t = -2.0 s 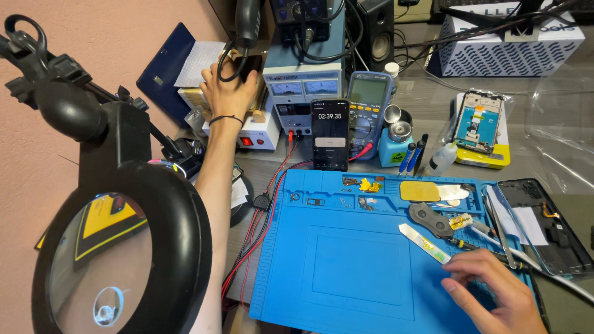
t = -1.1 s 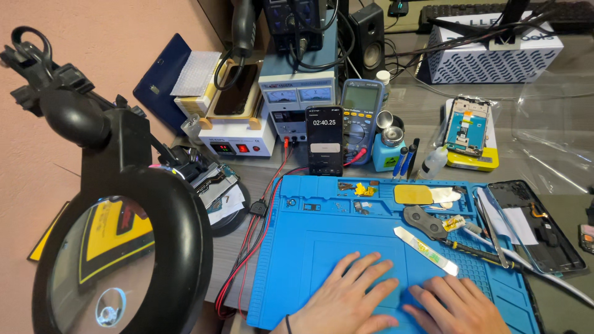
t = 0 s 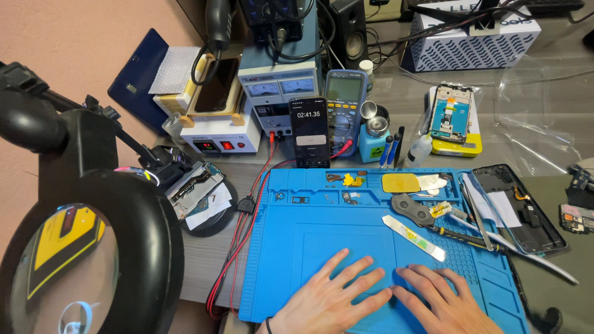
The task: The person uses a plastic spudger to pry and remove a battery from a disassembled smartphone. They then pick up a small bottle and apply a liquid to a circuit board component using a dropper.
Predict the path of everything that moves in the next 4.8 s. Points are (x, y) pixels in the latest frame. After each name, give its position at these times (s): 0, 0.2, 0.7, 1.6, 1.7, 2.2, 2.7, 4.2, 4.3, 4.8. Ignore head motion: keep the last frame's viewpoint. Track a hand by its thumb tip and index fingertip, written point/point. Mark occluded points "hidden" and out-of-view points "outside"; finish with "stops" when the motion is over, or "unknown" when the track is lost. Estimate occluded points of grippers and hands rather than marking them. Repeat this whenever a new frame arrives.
left hand: (371, 312)/(386, 294) outside/(387, 292) outside/(386, 289) (372, 313)/(384, 287) (371, 321)/(385, 288) (371, 314)/(385, 286) (369, 327)/(387, 282) (380, 330)/(388, 277) outside/(385, 280) (384, 332)/(362, 309)
right hand: outside/(393, 289) outside/(394, 289) (396, 328)/(393, 287) (330, 115)/(329, 99) (330, 109)/(323, 105) (327, 105)/(318, 103) (328, 115)/(323, 102) (405, 298)/(409, 281) (402, 302)/(406, 289) (399, 327)/(420, 326)

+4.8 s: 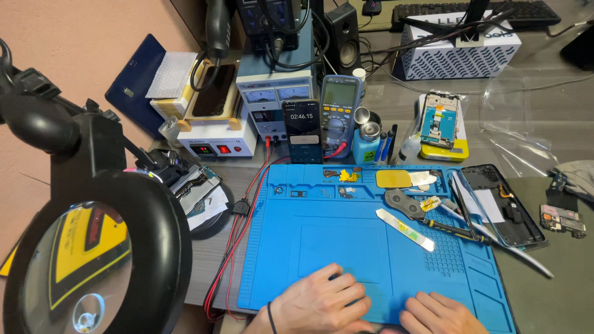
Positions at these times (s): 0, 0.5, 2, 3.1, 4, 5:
turquoise pump dispenser with metal lid: (367, 145) (367, 145) (373, 141) (384, 137) stops
left hand: (378, 326)/(356, 306) (376, 326)/(361, 291) (366, 302)/(371, 280) (358, 282)/(367, 276) (261, 185)/(250, 190) (269, 166)/(259, 170)
right hand: (393, 323)/(412, 322) (381, 317)/(415, 322) (366, 137)/(386, 132) (355, 84)/(346, 74) (356, 79)/(345, 69) (357, 80)/(341, 74)

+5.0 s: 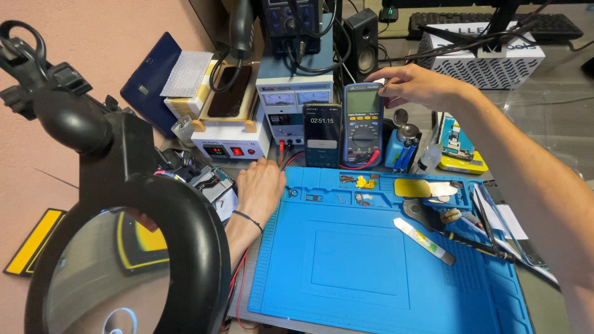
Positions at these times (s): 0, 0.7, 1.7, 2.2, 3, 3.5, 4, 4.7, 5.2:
small clear dropper bottle: (428, 159) (428, 159) (428, 159) (434, 153) (455, 132) (449, 134) (470, 130) (461, 133) (467, 131)
blue-gray digital multimeter: (363, 124) (369, 126) (400, 111) stops
turquoise pump dispenser with metal lid: (401, 149) (401, 149) (401, 149) (401, 149) (401, 149) (409, 148) (429, 150) stops
left hand: (282, 172)/(272, 176) (285, 168)/(279, 172) (356, 273)/(341, 267) (350, 262)/(339, 248) (387, 146)/(388, 138) (404, 143)/(405, 128) (400, 139)/(411, 132) (400, 125)/(401, 117) (400, 123)/(401, 116)
right hand: (380, 90)/(363, 84) (390, 95)/(377, 82) (461, 124)/(449, 123) (434, 169)/(438, 135) (427, 143)/(436, 126) (420, 144)/(425, 119) (436, 146)/(442, 114) (431, 146)/(443, 117) (435, 146)/(450, 111)

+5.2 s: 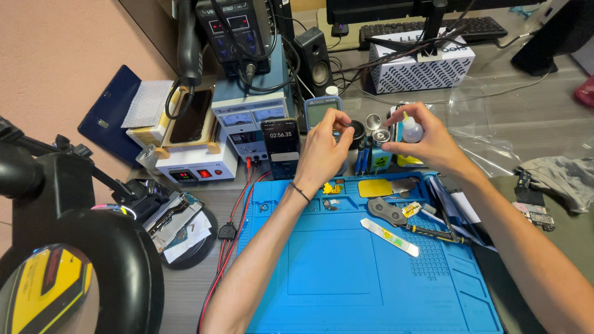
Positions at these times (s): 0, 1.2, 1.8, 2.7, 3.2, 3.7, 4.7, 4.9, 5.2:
small clear dropper bottle: (412, 131) (426, 111) (419, 122) stops
left hand: (349, 131)/(348, 125) (352, 133)/(349, 131) (355, 129)/(353, 134) (358, 133)/(355, 139) (360, 133)/(356, 140) (385, 153)/(359, 133) (388, 145)/(361, 129) stops
right hand: (386, 148)/(394, 114) (413, 129)/(411, 110) (426, 122)/(416, 114) (424, 122)/(413, 111) (431, 123)/(413, 113) (430, 121)/(414, 114) stops

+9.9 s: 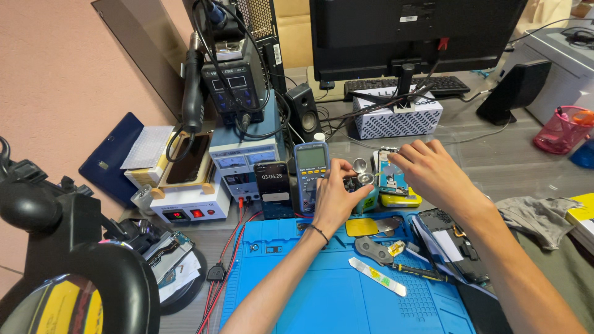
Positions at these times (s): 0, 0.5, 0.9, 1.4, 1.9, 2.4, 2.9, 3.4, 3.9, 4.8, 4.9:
small clear dropper bottle: (395, 168) (395, 168) (395, 168) (395, 169) (395, 169) (395, 169) (395, 169) (395, 168) (399, 173) (403, 157) (403, 157)
right hand: (411, 170)/(401, 164) (411, 169)/(400, 164) (411, 169)/(401, 164) (411, 170)/(400, 163) (411, 169)/(400, 164) (411, 170)/(401, 164) (411, 170)/(401, 164) (411, 170)/(400, 164) (409, 182)/(403, 173) (394, 173)/(388, 152) (394, 173)/(389, 152)

